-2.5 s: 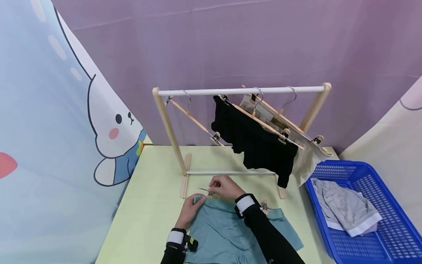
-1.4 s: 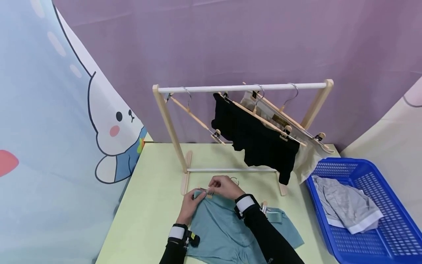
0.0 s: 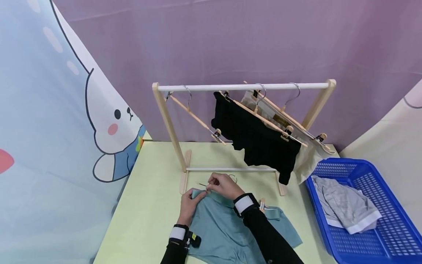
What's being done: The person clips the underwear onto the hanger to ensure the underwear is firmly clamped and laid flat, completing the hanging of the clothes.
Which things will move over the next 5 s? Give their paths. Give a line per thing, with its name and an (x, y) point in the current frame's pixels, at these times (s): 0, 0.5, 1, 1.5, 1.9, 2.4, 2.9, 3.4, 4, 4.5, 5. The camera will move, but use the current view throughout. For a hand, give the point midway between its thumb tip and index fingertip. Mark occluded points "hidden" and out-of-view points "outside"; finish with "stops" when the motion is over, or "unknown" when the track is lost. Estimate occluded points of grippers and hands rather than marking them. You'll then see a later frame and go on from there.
left hand: (203, 193) (203, 192) (203, 192) (204, 190) (205, 193) (203, 193) (203, 193) (204, 193) (202, 193) (201, 189) (182, 167)
right hand: (206, 186) (207, 186) (207, 188) (209, 188) (211, 186) (244, 186) (262, 197) (261, 211) (259, 200) stops

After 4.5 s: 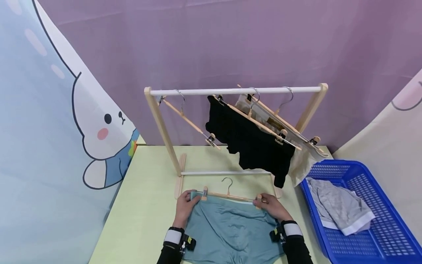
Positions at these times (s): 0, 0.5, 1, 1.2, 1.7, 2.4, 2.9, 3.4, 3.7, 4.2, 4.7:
teal boxer briefs: (232, 232) (230, 230) (230, 231) (230, 231) (230, 231) (230, 230) (230, 226) (231, 215) (229, 199) (235, 173) (234, 155)
wooden clip hanger: (228, 197) (229, 197) (229, 196) (229, 197) (229, 196) (230, 196) (227, 191) (226, 182) (226, 173) (231, 150) (233, 130)
left hand: (196, 194) (177, 172) (158, 138) (160, 128) (168, 128) stops
right hand: (255, 203) (256, 203) (256, 203) (256, 203) (256, 203) (254, 200) (251, 194) (251, 190) (256, 185) (269, 171) (271, 155)

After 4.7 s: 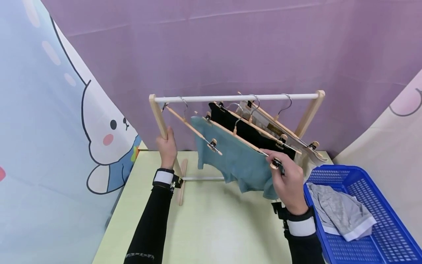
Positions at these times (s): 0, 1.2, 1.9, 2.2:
teal boxer briefs: (236, 159) (231, 149) (235, 148) (243, 152)
wooden clip hanger: (235, 135) (234, 125) (236, 122) (239, 124)
right hand: (272, 159) (256, 151) (256, 173) (252, 194)

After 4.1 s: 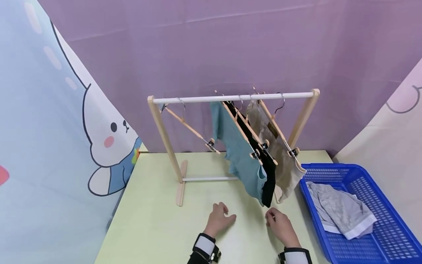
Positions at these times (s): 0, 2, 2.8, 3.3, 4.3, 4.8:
gray underwear with white waistband: (341, 210) hidden hidden (330, 213) (330, 205) (304, 215)
left hand: (230, 215) (324, 240) (328, 245) stops

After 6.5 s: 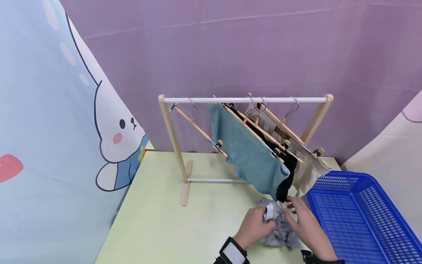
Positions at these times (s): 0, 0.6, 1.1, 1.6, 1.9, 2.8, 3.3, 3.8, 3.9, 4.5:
gray underwear with white waistband: (277, 226) (267, 233) (251, 223) (249, 199) (242, 205) (227, 204) (201, 198) (211, 208) (210, 204) (225, 195)
left hand: (271, 221) (264, 217) (253, 197) (239, 190) (227, 188) (193, 175) (204, 177) (186, 172) (180, 172) (185, 180)
right hand: (282, 206) (266, 213) (261, 204) (263, 184) (265, 187) (274, 202) (226, 201) (236, 200) (245, 194) (268, 182)

